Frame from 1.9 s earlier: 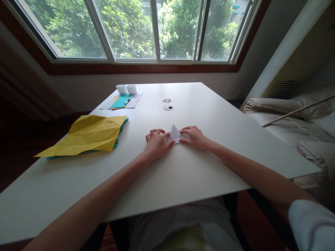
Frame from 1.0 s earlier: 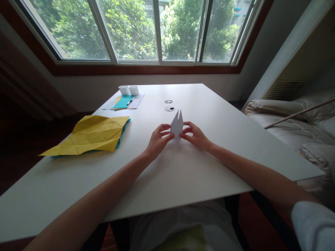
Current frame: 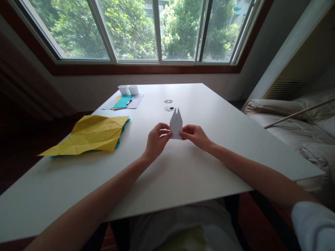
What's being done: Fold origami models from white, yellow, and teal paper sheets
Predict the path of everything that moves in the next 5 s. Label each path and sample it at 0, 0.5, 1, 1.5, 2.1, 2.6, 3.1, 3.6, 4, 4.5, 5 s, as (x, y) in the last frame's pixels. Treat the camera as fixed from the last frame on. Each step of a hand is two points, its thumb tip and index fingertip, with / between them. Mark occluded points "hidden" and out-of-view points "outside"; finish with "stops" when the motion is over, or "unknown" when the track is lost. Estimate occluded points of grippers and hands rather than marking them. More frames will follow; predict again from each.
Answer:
white origami paper crane: (176, 125) (175, 127) (176, 126) (173, 126) (177, 127) (175, 127) (175, 127) (176, 129) (175, 134) (176, 138) (177, 140)
left hand: (174, 133)/(170, 130) (175, 134)/(175, 131) (177, 134)/(174, 132) (173, 132)/(172, 132) (172, 130)/(174, 131) (179, 137)/(177, 133) (173, 136)/(176, 133) (175, 133)/(174, 134) (175, 139)/(172, 131) (174, 142)/(172, 136) (173, 142)/(173, 141)
right hand: (180, 134)/(181, 133) (180, 138)/(176, 132) (180, 138)/(177, 133) (181, 134)/(179, 129) (180, 135)/(180, 129) (179, 139)/(178, 131) (180, 135)/(179, 126) (180, 136)/(180, 135) (181, 138)/(178, 133) (181, 142)/(180, 135) (182, 142)/(181, 141)

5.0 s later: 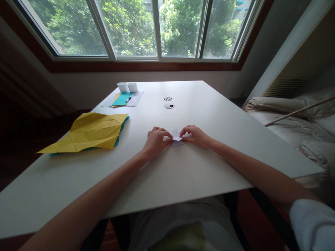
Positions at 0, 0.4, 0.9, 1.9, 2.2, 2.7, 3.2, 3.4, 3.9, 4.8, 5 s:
white origami paper crane: (177, 138) (177, 140) (176, 140) (177, 128) (179, 136) (179, 144) (179, 139) stops
left hand: (172, 140)/(173, 139) (174, 141)/(173, 142) (175, 141)/(172, 137) (175, 133)/(173, 128) (172, 135)/(175, 134) (173, 142)/(177, 143) (174, 140)/(175, 140) (173, 137)/(175, 130) (175, 137)/(176, 137) (171, 143)/(178, 143) (171, 144)/(177, 142)
right hand: (181, 139)/(181, 138) (182, 140)/(181, 141) (180, 143)/(180, 138) (181, 133)/(181, 130) (183, 135)/(182, 135) (188, 144)/(181, 142) (183, 137)/(181, 136) (183, 136)/(180, 131) (183, 135)/(179, 135) (180, 138)/(179, 136) (181, 139)/(178, 140)

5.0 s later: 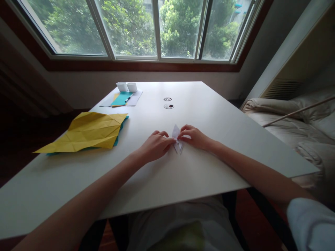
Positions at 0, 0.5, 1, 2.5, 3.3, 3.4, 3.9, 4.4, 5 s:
white origami paper crane: (177, 141) (176, 139) (181, 132) (175, 144) (174, 146) (173, 145) (171, 145) (174, 144) (176, 137)
left hand: (171, 144)/(177, 142) (170, 144)/(178, 141) (175, 136)/(176, 126) (175, 136)/(175, 137) (179, 135)/(178, 135) (179, 134)/(178, 134) (177, 133)/(177, 133) (172, 126)/(173, 124) (173, 136)/(172, 134)
right hand: (181, 139)/(178, 140) (182, 145)/(178, 143) (188, 122)/(187, 122) (184, 131)/(175, 127) (183, 133)/(180, 133) (183, 133)/(181, 134) (183, 135)/(179, 133) (182, 133)/(181, 133) (188, 125)/(185, 123)

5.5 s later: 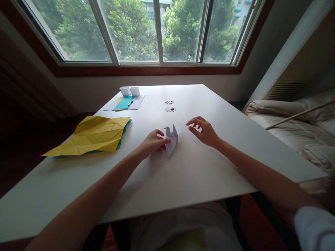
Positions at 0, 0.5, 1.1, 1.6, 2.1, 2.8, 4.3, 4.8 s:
white origami paper crane: (171, 141) (172, 142) (179, 140) (205, 113) (217, 108) stops
large creased yellow paper sheet: (94, 136) (94, 136) (94, 136) (94, 136) (94, 136) (94, 136) (87, 135) (166, 129)
left hand: (173, 140)/(165, 136) (165, 131)/(164, 128) (171, 135)/(170, 137) (169, 136)/(168, 138) (169, 139)/(169, 141) (168, 139)/(169, 142) (118, 121)/(114, 122) (173, 145)/(171, 147)
right hand: (190, 128)/(187, 126) (184, 132)/(182, 129) (183, 133)/(182, 133) (208, 106)/(208, 106) (219, 103)/(219, 102) (223, 100)/(223, 97) (198, 131)/(196, 133) (200, 126)/(199, 127)

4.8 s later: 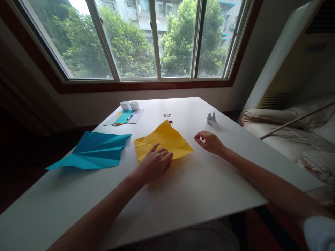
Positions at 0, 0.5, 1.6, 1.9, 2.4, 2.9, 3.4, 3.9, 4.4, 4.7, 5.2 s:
large creased yellow paper sheet: (164, 144) (176, 154) (178, 156) (178, 154) (179, 155) (177, 153) (177, 151) (177, 162) stops
left hand: (171, 160)/(169, 162) (172, 164)/(174, 152) (163, 156)/(156, 141) (160, 146)/(157, 141) (155, 140)/(158, 140) (163, 150)/(164, 146) (160, 148)/(160, 146) (152, 155)/(157, 157) (180, 166)/(179, 151) (181, 167)/(177, 151) (167, 174)/(160, 151)
right hand: (196, 139)/(196, 140) (184, 158)/(178, 153) (195, 149)/(192, 136) (194, 149)/(192, 137) unknown

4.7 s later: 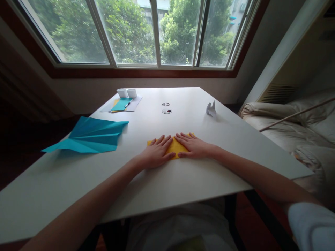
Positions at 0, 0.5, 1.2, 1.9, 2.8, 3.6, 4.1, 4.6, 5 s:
large creased yellow paper sheet: (175, 147) (174, 148) (168, 143) (179, 145) (172, 143) (173, 142) (174, 146) stops
left hand: (176, 153)/(174, 138) (162, 159)/(156, 138) (154, 148)/(151, 134) (164, 147)/(167, 143) (150, 134)/(148, 135) (153, 137)/(151, 128) (150, 141)/(153, 141) (171, 148)/(172, 137) (172, 152)/(171, 138)
right hand: (179, 156)/(174, 137) (192, 156)/(186, 134) (191, 142)/(188, 143) (198, 128)/(195, 125) (193, 133)/(192, 129) (195, 135)/(192, 130) (198, 134)/(192, 136) (181, 145)/(176, 137) (179, 152)/(175, 138)

